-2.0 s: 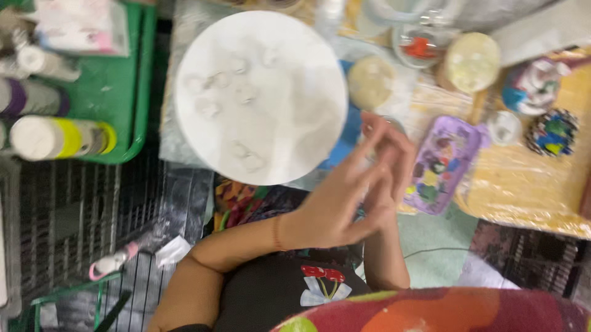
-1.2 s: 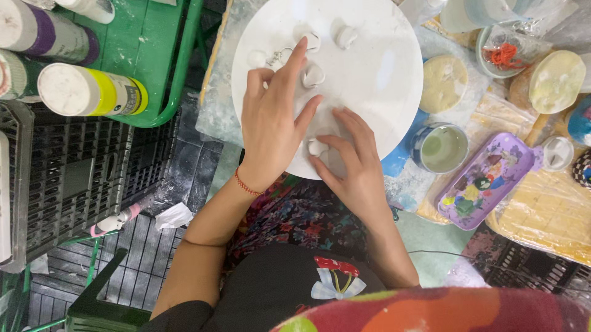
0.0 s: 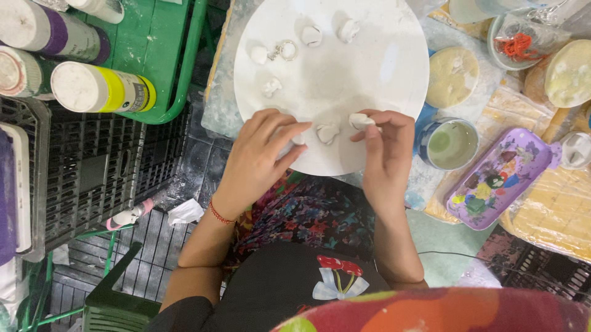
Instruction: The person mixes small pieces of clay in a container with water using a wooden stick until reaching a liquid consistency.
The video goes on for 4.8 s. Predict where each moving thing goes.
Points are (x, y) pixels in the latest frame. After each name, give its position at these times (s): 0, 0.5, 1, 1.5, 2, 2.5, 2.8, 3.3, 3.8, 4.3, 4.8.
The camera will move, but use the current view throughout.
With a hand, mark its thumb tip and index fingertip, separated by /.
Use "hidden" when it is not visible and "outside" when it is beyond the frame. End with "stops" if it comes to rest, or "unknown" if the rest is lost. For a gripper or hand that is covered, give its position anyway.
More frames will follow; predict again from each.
white clay charm with key ring: (272, 53) (272, 53) (272, 53) (272, 53) (272, 53) (272, 53) (272, 53) (261, 61) (267, 64) (401, 130) (573, 192)
small white clay piece: (311, 35) (311, 35) (311, 35) (311, 35) (311, 35) (311, 35) (311, 35) (311, 35) (324, 51) hidden hidden
small white clay piece: (349, 30) (349, 30) (349, 30) (349, 30) (349, 30) (349, 30) (349, 30) (348, 45) (348, 59) hidden hidden
small white clay piece: (271, 88) (271, 88) (271, 88) (271, 88) (263, 98) (275, 148) (248, 152) hidden hidden hidden hidden
small white clay piece: (326, 134) (330, 130) (327, 152) (291, 159) (261, 166) (265, 158) (241, 158) hidden hidden hidden hidden
small white clay piece: (298, 138) (292, 135) (303, 139) (275, 153) (248, 165) (259, 159) (235, 153) hidden hidden hidden hidden
left hand: (305, 152)/(310, 120) (267, 129)/(301, 123) (275, 129)/(312, 95) (310, 135)/(343, 127) (244, 134)/(253, 148) (259, 130)/(283, 121) (230, 120)/(241, 141) (247, 84)/(240, 69) (266, 81)/(255, 59) (391, 145)/(399, 116) (556, 201)/(584, 181)
right hand: (370, 126)/(376, 116) (332, 143)/(352, 120) (322, 162)/(341, 135) (314, 190)/(295, 159) (274, 107)/(264, 84) (285, 162)/(281, 130) (332, 56)/(326, 20) (312, 35)/(307, 17) (326, 56)/(325, 48) (394, 134)/(368, 136) (564, 193)/(546, 180)

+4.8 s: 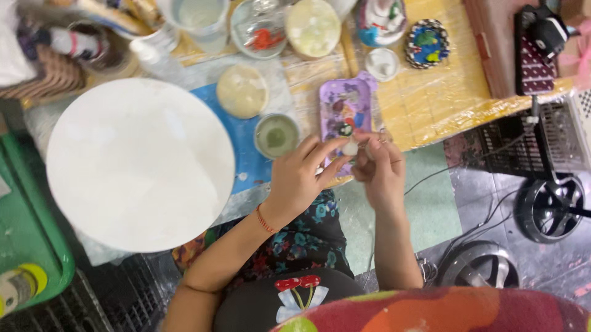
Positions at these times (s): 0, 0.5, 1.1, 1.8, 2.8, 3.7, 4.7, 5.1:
left hand: (349, 159)/(345, 138) (402, 52)/(398, 38) (396, 48)/(393, 34) outside/(409, 16) (387, 1)/(401, 16) outside/(392, 12) (389, 25)/(402, 21) (321, 141)/(335, 113)
right hand: (375, 138)/(359, 138) (418, 29)/(415, 33) (420, 34)/(423, 36) (411, 42)/(415, 22) (425, 29)/(429, 17) (385, 76)/(377, 67) (448, 55)/(452, 38) (403, 104)/(401, 104)

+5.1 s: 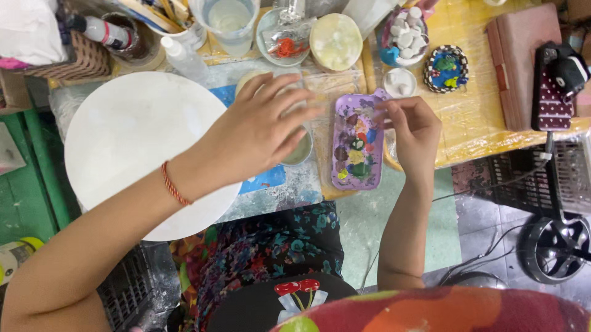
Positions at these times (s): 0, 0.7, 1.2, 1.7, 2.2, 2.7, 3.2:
small pestle with white tip: (415, 16) (418, 13) (467, 57) (416, 92) (460, 55) (439, 65) (419, 75)
left hand: (304, 135)/(319, 107) (362, 81)/(394, 53) (392, 81)/(391, 81) (386, 87)/(383, 87) (406, 73)/(407, 68) (406, 22)/(407, 24) (401, 40)/(414, 27)
right hand: (396, 103)/(394, 103) (417, 23)/(430, 10) (484, 56)/(478, 52) (403, 94)/(414, 84) (438, 46)/(446, 45) (443, 31)/(452, 13) (412, 80)/(423, 66)

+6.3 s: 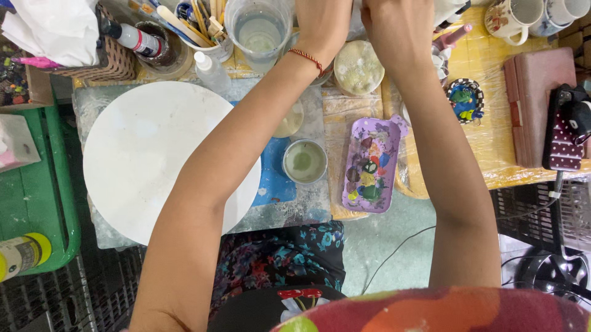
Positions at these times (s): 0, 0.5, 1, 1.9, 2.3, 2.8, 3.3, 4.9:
pale yellow round lid: (358, 67) (358, 67) (358, 67) (358, 67) (358, 67) (358, 67) (358, 67) (272, 34)
tan round lid: (291, 118) (291, 118) (291, 118) (291, 118) (291, 118) (291, 118) (291, 118) (259, 114)
gray clay lump: hidden hidden hidden (282, 210) (295, 200) (328, 173) (394, 101) hidden

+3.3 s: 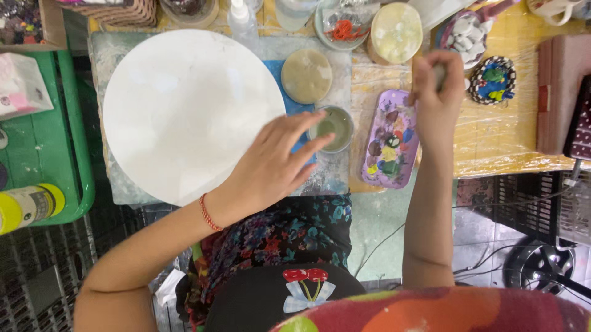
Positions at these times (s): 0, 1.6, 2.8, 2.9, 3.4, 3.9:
pale yellow round lid: (397, 32) outside hidden hidden hidden hidden
tan round lid: (307, 76) (304, 77) outside outside outside outside
gray clay lump: (439, 76) hidden outside outside (417, 18) (407, 58)
left hand: (313, 167)/(327, 134) (298, 131)/(305, 96) (276, 84)/(287, 67) (282, 82)/(287, 63) (315, 101)/(317, 72) (336, 134)/(343, 81)
right hand: (415, 68)/(425, 63) (309, 9)/outside outside outside (421, 9)/outside (400, 67)/(410, 44)

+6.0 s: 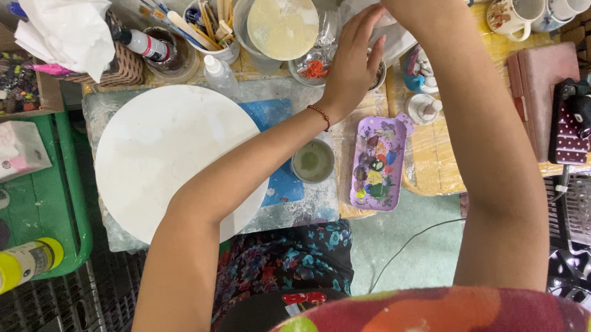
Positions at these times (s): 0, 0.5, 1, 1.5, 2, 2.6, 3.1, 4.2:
cup of clay scraps: (377, 74) (377, 74) (377, 74) (357, 72) (315, 196) (293, 225) (305, 205) (286, 195)
blue cup of water: (312, 160) (312, 160) (312, 160) (312, 160) (312, 160) (307, 165) (304, 142) (285, 143)
left hand: (383, 39)/(383, 5) (376, 37)/(372, 4) (371, 32)/outside (325, 124)/(347, 84) (332, 227)/(298, 175) (309, 246)/(287, 205) (322, 224)/(299, 184) (302, 225)/(292, 204)

